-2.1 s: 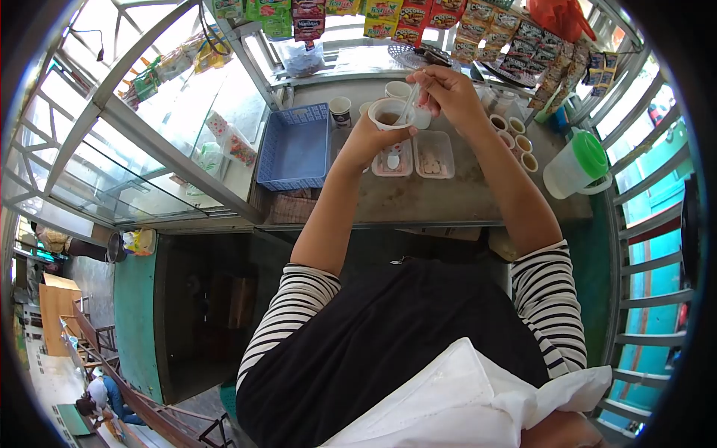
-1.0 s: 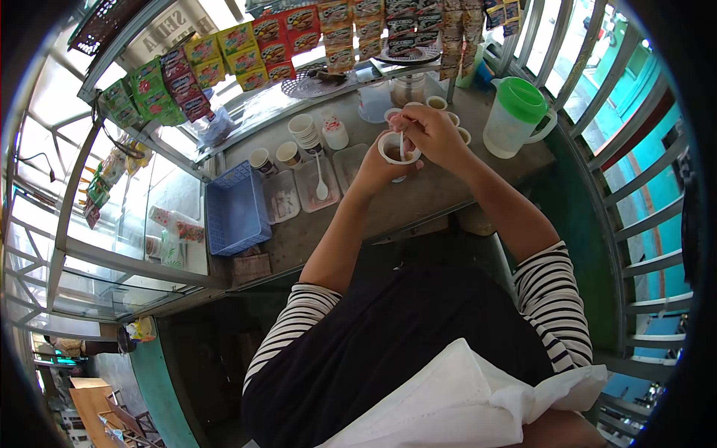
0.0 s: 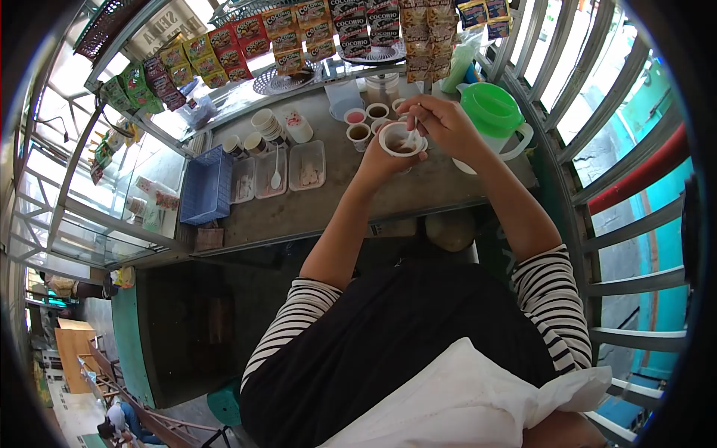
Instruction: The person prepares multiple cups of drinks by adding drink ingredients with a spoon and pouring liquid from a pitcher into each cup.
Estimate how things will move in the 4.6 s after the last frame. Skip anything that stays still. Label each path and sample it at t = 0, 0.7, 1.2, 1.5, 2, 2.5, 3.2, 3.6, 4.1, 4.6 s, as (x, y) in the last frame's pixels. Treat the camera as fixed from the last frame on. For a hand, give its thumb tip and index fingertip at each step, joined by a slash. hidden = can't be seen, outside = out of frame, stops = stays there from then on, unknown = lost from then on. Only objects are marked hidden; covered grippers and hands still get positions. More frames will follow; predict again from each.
plastic cup of brown drink: (402, 141) (444, 149) (469, 154) (461, 151) (446, 155) (446, 154) (429, 145) (423, 139) (412, 146) (396, 149)
white plastic stirring spoon: (412, 136) (462, 147) (484, 153) (474, 145) (463, 145) (463, 148) (445, 143) (439, 132) (422, 138) (405, 145)
left hand: (425, 156)/(411, 129) (466, 169)/(456, 140) (487, 176)/(477, 142) (480, 173)/(470, 141) (467, 175)/(456, 145) (465, 172)/(456, 144) (452, 162)/(439, 136) (448, 153)/(425, 124) (438, 160)/(414, 129) (422, 161)/(395, 130)
right hand: (414, 109)/(401, 109) (473, 118)/(462, 124) (487, 133)/(478, 131) (487, 131)/(473, 126) (475, 130)/(463, 125) (475, 131)/(462, 128) (455, 128)/(444, 129) (457, 119)/(447, 120) (437, 119)/(427, 120) (411, 133)/(401, 129)

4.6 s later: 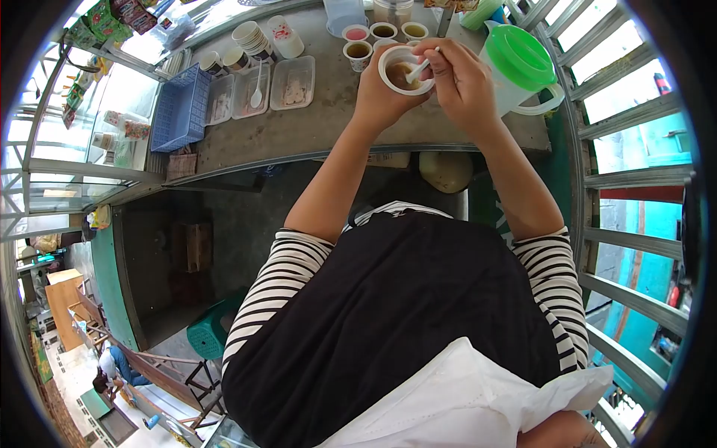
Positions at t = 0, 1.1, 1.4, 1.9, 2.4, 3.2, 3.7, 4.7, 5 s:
plastic cup of brown drink: (406, 72) (382, 78) (402, 89) (375, 71) (321, 56) (272, 59) (269, 55) (361, 60) (339, 91)
white plastic stirring spoon: (420, 68) (367, 67) (386, 70) (396, 67) (344, 57) (248, 46) (286, 47) (384, 65) (362, 88)
left hand: (437, 93)/(407, 50) (413, 97)/(383, 55) (427, 111)/(407, 70) (401, 86)/(376, 52) (344, 69)/(324, 38) (288, 78)/(280, 38) (287, 68)/(272, 36) (385, 75)/(364, 42) (363, 100)/(339, 76)
right hand: (431, 54)/(419, 48) (387, 57)/(367, 51) (384, 48)/(376, 47) (410, 56)/(403, 60) (358, 48)/(353, 53) (271, 28)/(260, 30) (304, 27)/(298, 37) (408, 65)/(401, 47) (389, 73)/(381, 60)

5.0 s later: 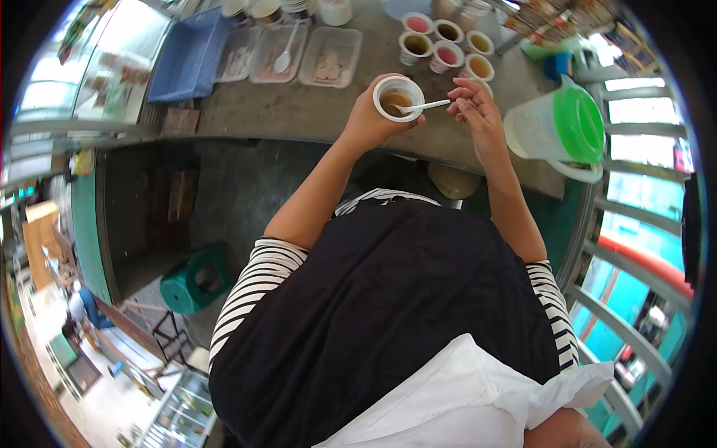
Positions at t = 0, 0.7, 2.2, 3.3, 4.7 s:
plastic cup of brown drink: (398, 100) (226, 121) (249, 99) (214, 80) (368, 73)
white plastic stirring spoon: (425, 106) (240, 105) (264, 89) (230, 67) (413, 63)
white plastic scooping spoon: (288, 48) (287, 55) (275, 64) hidden (290, 66)
left hand: (422, 121)/(402, 81) (245, 125)/(229, 107) (256, 111)/(256, 84) (230, 88)/(214, 63) (391, 100)/(378, 50)
right hand: (459, 100)/(453, 80) (292, 46)/(291, 46) (285, 64)/(284, 61) (294, 65)/(286, 53) (459, 68)/(441, 63)

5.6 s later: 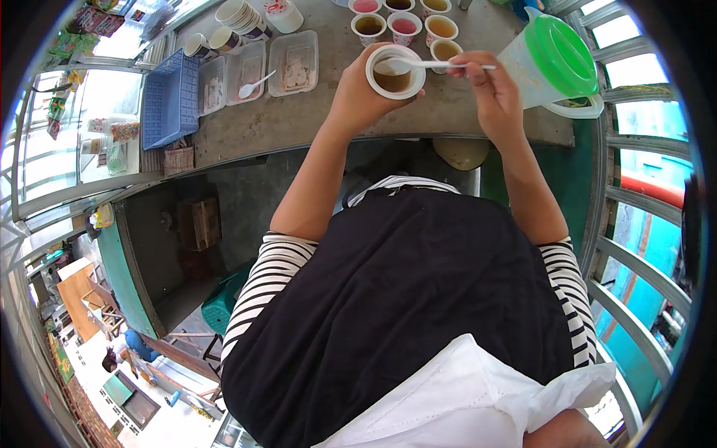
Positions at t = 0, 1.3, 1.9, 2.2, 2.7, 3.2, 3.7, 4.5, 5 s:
plastic cup of brown drink: (395, 73) (371, 92) (383, 89) (385, 93) (389, 96) stops
white plastic stirring spoon: (431, 65) (379, 73) (372, 70) (385, 72) stops
plastic pitcher with green lid: (546, 64) (541, 64) (507, 89) (481, 92) (453, 82) (453, 77) (451, 79) (445, 82) (468, 72)
left hand: (425, 96)/(400, 53) (382, 106)/(369, 79) (388, 107)/(373, 80) (393, 111)/(379, 82) (394, 115)/(382, 85) stops
right hand: (471, 63)/(455, 61) (605, 87)/(583, 61) (552, 68)/(535, 56) (518, 68)/(507, 50) (462, 59)/(462, 34) (440, 64)/(437, 34) unknown

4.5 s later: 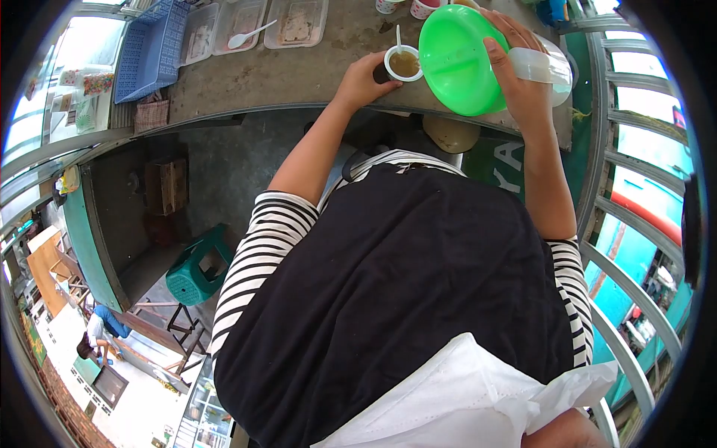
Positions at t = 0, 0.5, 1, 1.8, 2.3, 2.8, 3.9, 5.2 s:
plastic cup of brown drink: (401, 65) (402, 65) (403, 64) (445, 53) (463, 46) (466, 39) (433, 25) (421, 20)
white plastic stirring spoon: (399, 41) (398, 40) (409, 37) (489, 33) (564, 62) (555, 58) (610, 125) (292, 23)
plastic pitcher with green lid: (491, 63) (509, 60) (550, 76) (556, 74) stops
left hand: (400, 84)/(395, 55) (401, 85)/(395, 55) (408, 84)/(397, 52) (448, 75)/(439, 38) (465, 69)/(455, 27) (469, 65)/(458, 19) (445, 41)/(425, 15) (229, 66)/(228, 57)
right hand: (487, 41)/(485, 14) (563, 45)/(547, 24) (610, 102)/(597, 83) (474, 40)/(473, 31) (480, 26)/(477, 23) (531, 30)/(522, 29) (608, 143)/(598, 129) (361, 44)/(360, 40)

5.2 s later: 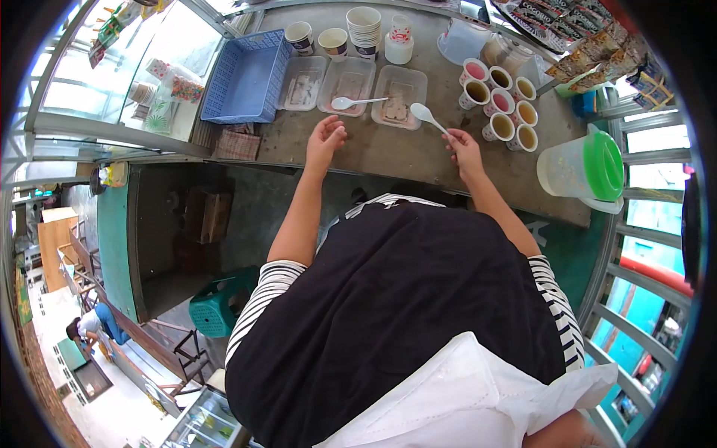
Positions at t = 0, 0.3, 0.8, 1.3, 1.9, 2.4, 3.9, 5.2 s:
white plastic stirring spoon: (434, 122) (423, 116) (398, 108) stops
short stack of red-dotted plastic cups: (400, 34) (400, 34) (400, 26) (406, 21) (422, 41) (456, 92) (407, 74) (446, 51)
red-dotted plastic cup: hidden hidden hidden hidden (373, 71) (393, 94) (378, 61) (341, 55)
left hand: (341, 128)/(337, 117) (310, 119)/(306, 107) (304, 119)/(296, 106) (304, 120)/(298, 109) (314, 117)/(308, 106) (384, 105)/(385, 78) (369, 62)/(376, 63) (322, 46)/(332, 49)
right hand: (449, 136)/(447, 131) (442, 132)/(442, 126) (391, 31)/(409, 21) (391, 16)/(415, 9) (443, 38)/(436, 42) (477, 94)/(465, 95) (408, 86)/(416, 71) (443, 50)/(453, 43)

